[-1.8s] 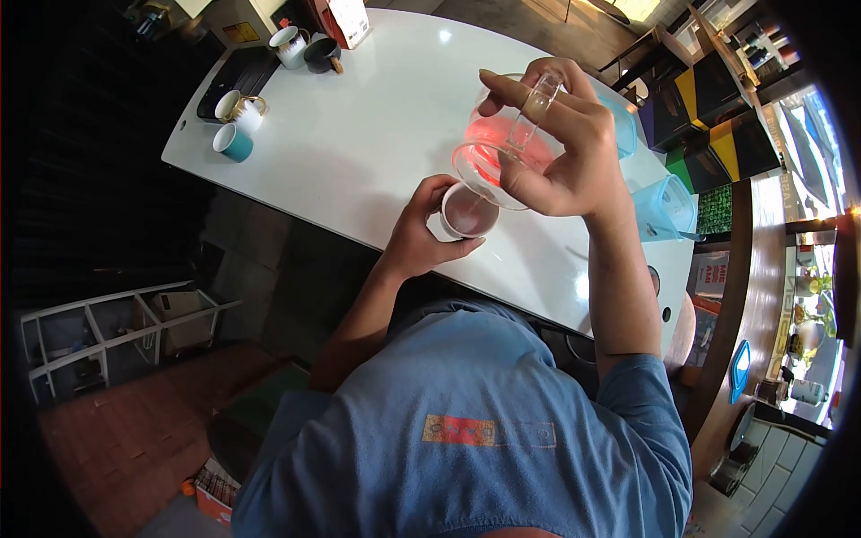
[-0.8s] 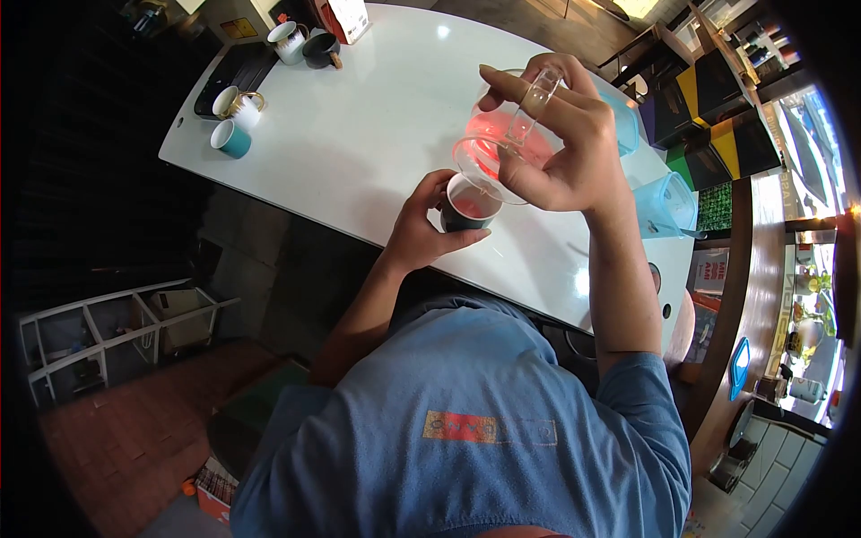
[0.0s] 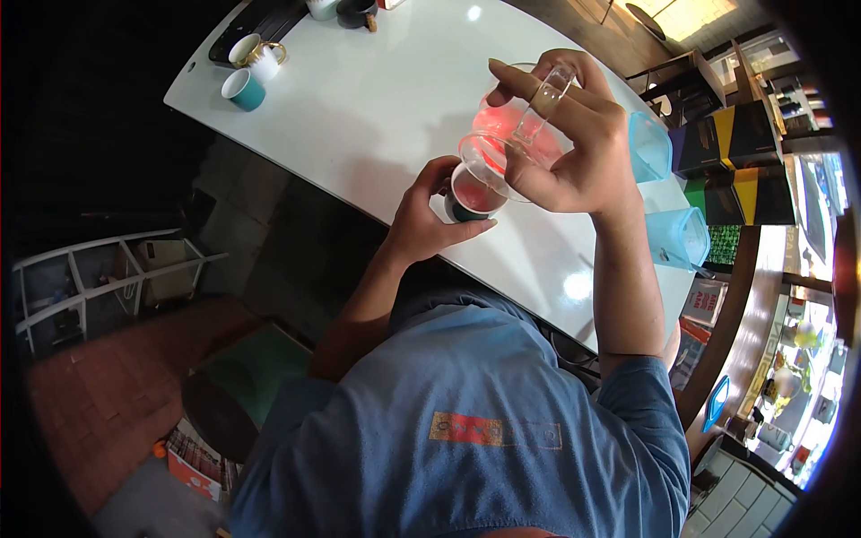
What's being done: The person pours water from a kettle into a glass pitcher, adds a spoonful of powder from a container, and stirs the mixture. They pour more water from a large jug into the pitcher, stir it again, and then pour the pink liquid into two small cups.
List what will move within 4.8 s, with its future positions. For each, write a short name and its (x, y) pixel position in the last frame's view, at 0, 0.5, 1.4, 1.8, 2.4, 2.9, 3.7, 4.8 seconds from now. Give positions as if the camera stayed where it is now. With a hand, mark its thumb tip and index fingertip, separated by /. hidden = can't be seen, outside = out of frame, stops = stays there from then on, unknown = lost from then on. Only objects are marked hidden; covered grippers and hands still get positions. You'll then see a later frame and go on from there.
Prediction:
glass pitcher: (513, 133) (470, 123) (444, 90) (450, 83) (458, 72) (474, 73) (435, 62) (332, 66)
small teal cup: (475, 192) (454, 186) (433, 170) (425, 162) (438, 156) (450, 152) (432, 140) (366, 135)
left hand: (487, 221)/(465, 158) (469, 215)/(439, 152) (445, 203)/(422, 135) (434, 197)/(422, 127) (447, 192)/(437, 124) (461, 189)/(448, 121) (446, 175)/(423, 109) (388, 161)/(357, 108)
right hand: (524, 144)/(497, 67) (487, 131)/(444, 54) (462, 103)/(417, 19) unknown

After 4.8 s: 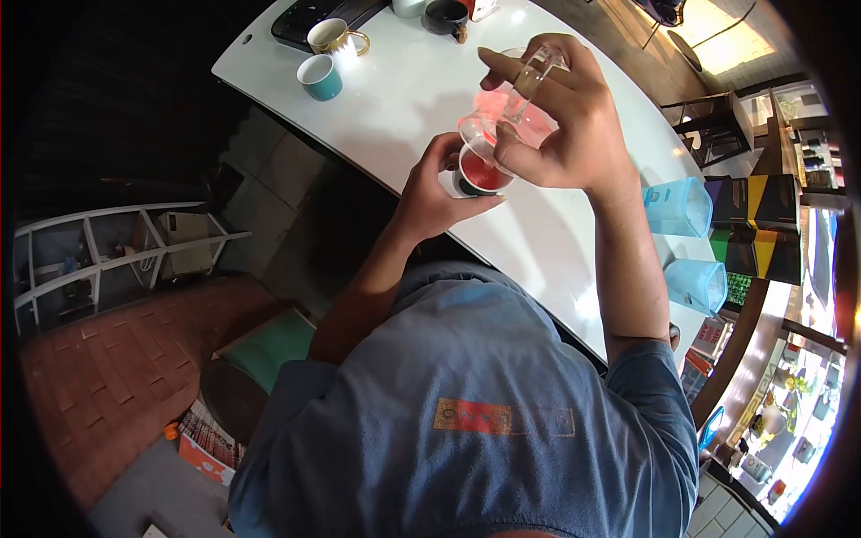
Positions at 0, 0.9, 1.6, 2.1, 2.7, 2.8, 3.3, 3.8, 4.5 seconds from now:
glass pitcher: (509, 117) (599, 186) (606, 215) (566, 180) (529, 176) (533, 172) (595, 155) (636, 172) (594, 205)
small teal cup: (483, 168) (449, 114) (449, 82) stops
small teal cup: (320, 77) (320, 77) (320, 77) (320, 77) (311, 94) (324, 109) (455, 167) (533, 197) (521, 221)
left hand: (498, 197)/(472, 136) (468, 133)/(446, 95) (434, 107)/(399, 74) (347, 86)/(290, 86) (337, 98)/(303, 85) (347, 115)/(310, 96) (474, 194)/(446, 142) (548, 229)/(531, 165) (536, 255)/(518, 189)
right hand: (517, 127)/(485, 63) (628, 180)/(642, 151) (634, 211)/(651, 183) (594, 171)/(605, 138) (552, 165)/(564, 137) (557, 160)/(568, 131) (626, 139)/(615, 104) (655, 168)/(647, 92) (614, 206)/(584, 115)

